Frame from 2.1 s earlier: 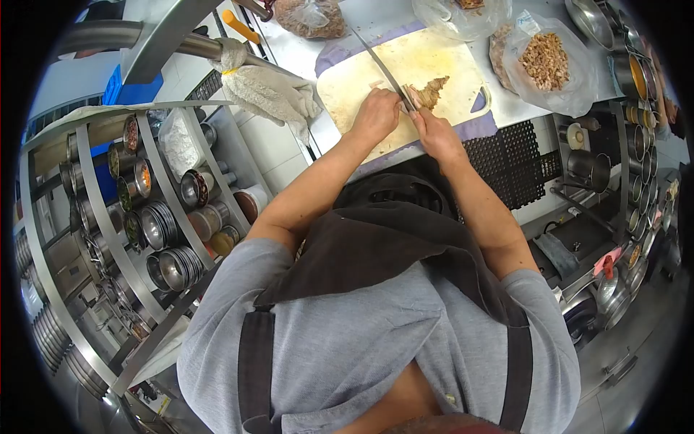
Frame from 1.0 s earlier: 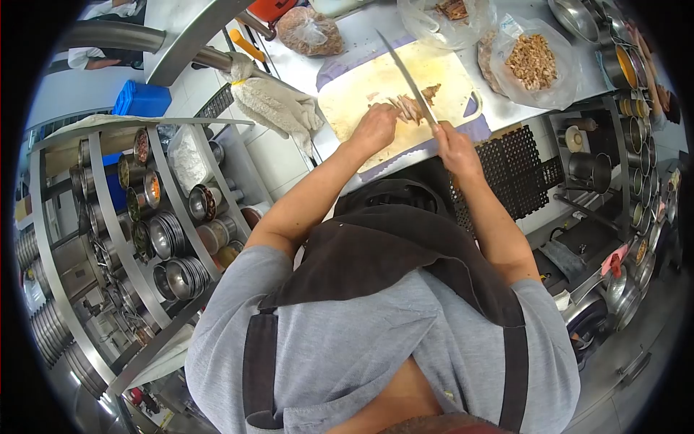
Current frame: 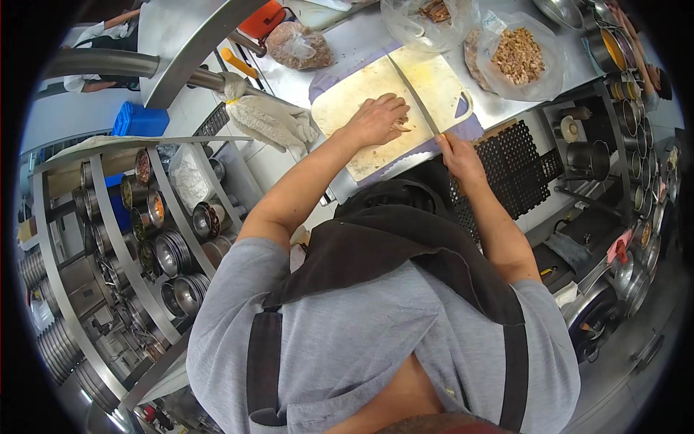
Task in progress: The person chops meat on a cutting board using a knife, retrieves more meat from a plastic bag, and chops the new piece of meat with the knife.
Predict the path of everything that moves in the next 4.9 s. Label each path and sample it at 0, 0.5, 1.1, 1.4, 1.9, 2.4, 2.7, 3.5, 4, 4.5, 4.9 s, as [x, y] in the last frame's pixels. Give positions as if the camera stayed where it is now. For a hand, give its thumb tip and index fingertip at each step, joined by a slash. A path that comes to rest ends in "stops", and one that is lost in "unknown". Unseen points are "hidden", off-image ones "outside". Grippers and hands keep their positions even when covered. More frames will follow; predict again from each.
long knife with yellow handle: [421, 106] [415, 112] [416, 110] [419, 112] [416, 111] [416, 113] [408, 115] [403, 112] [393, 95] [384, 100] [392, 97]
left hand: [400, 126]/[408, 103] [400, 119]/[393, 92] [398, 116]/[393, 96] [400, 114]/[398, 99] [400, 114]/[397, 99] [395, 110]/[394, 105] [395, 108]/[394, 107] [391, 109]/[390, 106] [391, 112]/[388, 107] [386, 109]/[386, 107] [367, 99]/[365, 94]
right hand: [439, 134]/[442, 139] [435, 140]/[441, 146] [436, 144]/[441, 149] [439, 146]/[443, 152] [437, 145]/[441, 152] [436, 147]/[440, 153] [429, 144]/[435, 150] [424, 137]/[429, 141] [410, 120]/[416, 125] [401, 121]/[409, 126] [409, 119]/[415, 125]

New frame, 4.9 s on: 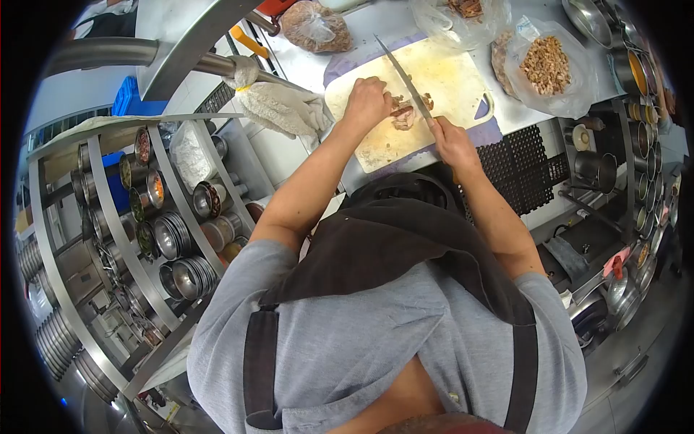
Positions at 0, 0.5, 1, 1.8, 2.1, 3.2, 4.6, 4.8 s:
long knife with yellow handle: [414, 92] [415, 110] [403, 91] [405, 96] [406, 112] [393, 100] [389, 110] [386, 108]
left hand: [387, 91]/[384, 85] [401, 105]/[401, 103] [400, 107]/[400, 102] [391, 108]/[391, 104] [391, 108]/[392, 106] [387, 109]/[388, 107] [382, 117]/[381, 113] [385, 120]/[381, 115]
right hand: [430, 117]/[434, 124] [436, 137]/[439, 142] [422, 117]/[425, 120] [426, 124]/[429, 128] [427, 136]/[433, 141] [412, 121]/[417, 123] [403, 127]/[409, 130] [405, 127]/[412, 131]

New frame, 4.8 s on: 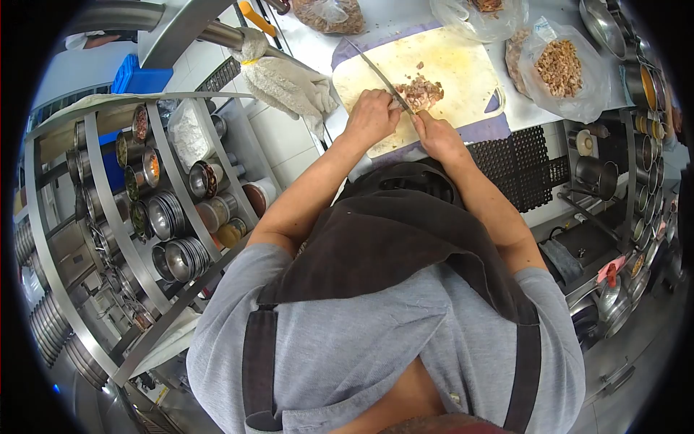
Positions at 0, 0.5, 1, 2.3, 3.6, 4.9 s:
long knife with yellow handle: [396, 94] [413, 112] [408, 109] [381, 86] [468, 103] [416, 125]
sliced and chopped cooked meat: [418, 94] [418, 93] [419, 92] [419, 90] [422, 93] [402, 89]
left hand: [394, 106]/[390, 100] [394, 104]/[391, 99] [391, 103]/[388, 101] [387, 105]/[386, 100] [398, 93]/[392, 72] [405, 73]/[400, 61]
right hand: [414, 115]/[421, 119] [437, 138]/[441, 141] [433, 136]/[437, 139] [403, 104]/[409, 110] [468, 146]/[478, 146] [420, 157]/[429, 135]

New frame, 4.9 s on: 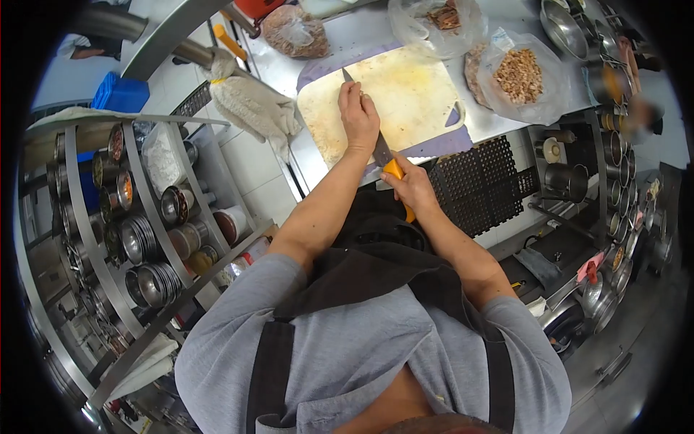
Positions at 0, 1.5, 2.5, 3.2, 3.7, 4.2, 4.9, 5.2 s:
long knife with yellow handle: [377, 143] [430, 125] [450, 119] [454, 111] [447, 120] stops
large browned chunk of meat: [442, 16] [442, 16] [442, 16] [438, 19] [435, 22] [434, 19] [424, 24] [432, 22]
clear plastic bag of meat chunks: [437, 24] [437, 24] [455, 13] [451, 24] [446, 20] [438, 14] [441, 17] [451, 16]
left hand: [365, 93]/[361, 81] [368, 109]/[371, 105] [505, 17]/[504, 6] [473, 9]/[471, 4] [440, 11]/[432, 7] [432, 15]/[423, 13] [454, 49]/[459, 46] [426, 3]/outside
right hand: [383, 174]/[391, 152] [445, 168]/[449, 147] [475, 150]/[474, 132] [485, 144]/[483, 130] [470, 156]/[471, 138] [463, 160]/[465, 144] [468, 161]/[469, 143] [469, 160]/[470, 144]

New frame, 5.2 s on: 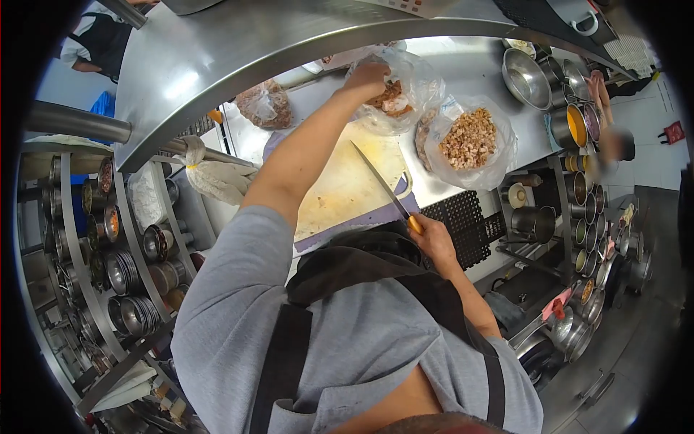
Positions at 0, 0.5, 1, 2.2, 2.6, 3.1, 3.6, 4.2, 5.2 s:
large browned chunk of meat: [387, 92] [397, 93] [398, 89] [379, 76] [366, 81] [389, 70] [382, 76] stops
left hand: [381, 75]/[390, 69] [389, 100]/[387, 94] [400, 93]/[390, 84] [373, 74]/[371, 72] [356, 87]/[358, 85] [386, 75]/[384, 75] [376, 104]/[390, 90] [376, 101]/[378, 99] [399, 112]/[404, 109]

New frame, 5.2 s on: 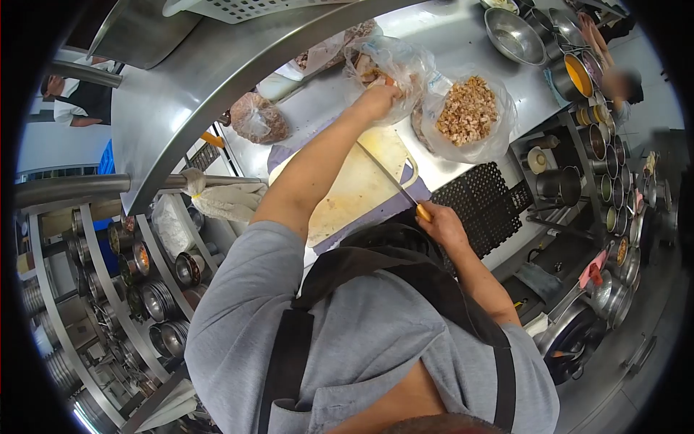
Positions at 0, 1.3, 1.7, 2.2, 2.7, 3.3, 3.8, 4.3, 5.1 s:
long knife with yellow handle: [396, 184] [379, 176] [360, 174] [355, 166] [353, 164] [351, 176] [347, 186] [340, 176] [378, 175]
small piece of cooked meat: [395, 95] [352, 178] [357, 176] [359, 176] [362, 174] [354, 180] [355, 182] stops
left hand: [389, 100]/[394, 95] [347, 168]/[350, 156] [351, 177]/[351, 169] [352, 172]/[353, 171] [353, 173]/[352, 172] [336, 187]/[338, 182] [340, 187]/[339, 183] [340, 186]/[340, 184] [356, 181]/[368, 169]
right hand: [419, 216]/[419, 200] [399, 210]/[401, 211] [376, 196]/[380, 198] [372, 187]/[378, 188] [370, 186]/[375, 186] [370, 197]/[376, 195] [366, 206]/[373, 206] [357, 196]/[363, 197] [394, 207]/[398, 204]

